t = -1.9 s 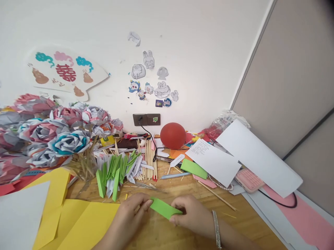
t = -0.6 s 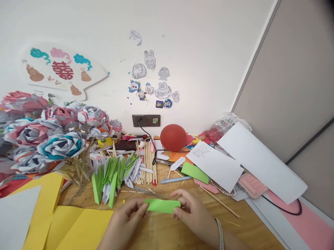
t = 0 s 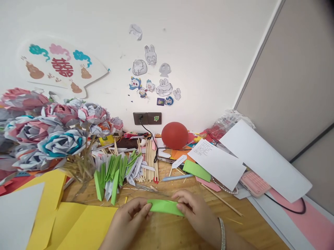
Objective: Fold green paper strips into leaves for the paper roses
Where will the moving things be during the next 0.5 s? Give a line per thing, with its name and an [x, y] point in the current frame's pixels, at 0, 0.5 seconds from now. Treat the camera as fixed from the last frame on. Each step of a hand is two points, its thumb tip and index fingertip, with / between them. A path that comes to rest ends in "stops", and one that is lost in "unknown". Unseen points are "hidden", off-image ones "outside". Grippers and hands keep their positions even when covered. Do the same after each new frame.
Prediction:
green paper strip: [165, 207] [170, 228]
left hand: [151, 202]/[148, 217] [160, 226]/[163, 233]
right hand: [178, 205]/[172, 201] [167, 239]/[172, 238]

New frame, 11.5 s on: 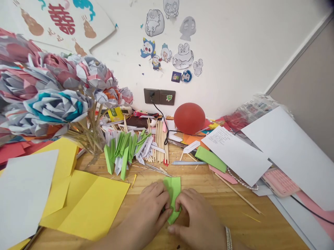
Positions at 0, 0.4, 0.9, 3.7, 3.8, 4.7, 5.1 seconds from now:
green paper strip: [173, 199] [173, 200] [170, 195] hidden hidden [175, 181] [175, 180]
left hand: [168, 208]/[168, 212] [167, 209]/[169, 208] [166, 204]/[164, 176] unknown
right hand: [170, 232]/[178, 213] [178, 212]/[182, 205] [169, 218]/[177, 202] unknown

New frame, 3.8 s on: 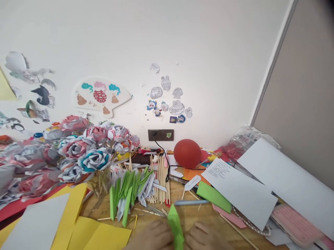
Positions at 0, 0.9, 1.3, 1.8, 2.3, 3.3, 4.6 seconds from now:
green paper strip: hidden [180, 227] [180, 226] [180, 223] [180, 226] [180, 225] [181, 211]

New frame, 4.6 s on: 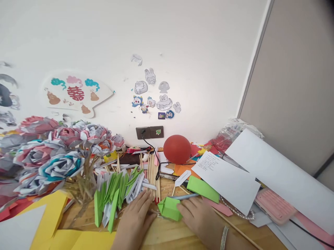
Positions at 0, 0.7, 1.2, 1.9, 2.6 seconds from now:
green paper strip: [170, 209] [170, 204] [173, 237] [172, 233] [172, 231]
left hand: [154, 211]/[154, 196] [156, 206]/[164, 207] [159, 246]/outside [161, 241]/[163, 247] [160, 234]/[161, 238]
right hand: [183, 209]/[178, 205] [182, 209]/[174, 199] [186, 236]/[188, 242] [184, 240]/[186, 247] [183, 231]/[186, 236]

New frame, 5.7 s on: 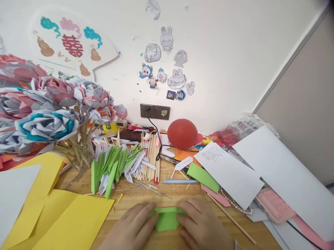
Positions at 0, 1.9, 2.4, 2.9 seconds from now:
green paper strip: [168, 219] [167, 211] stops
right hand: [179, 225]/[176, 221] [179, 217]/[180, 221] [180, 214]/[181, 217] [177, 217]/[181, 217]

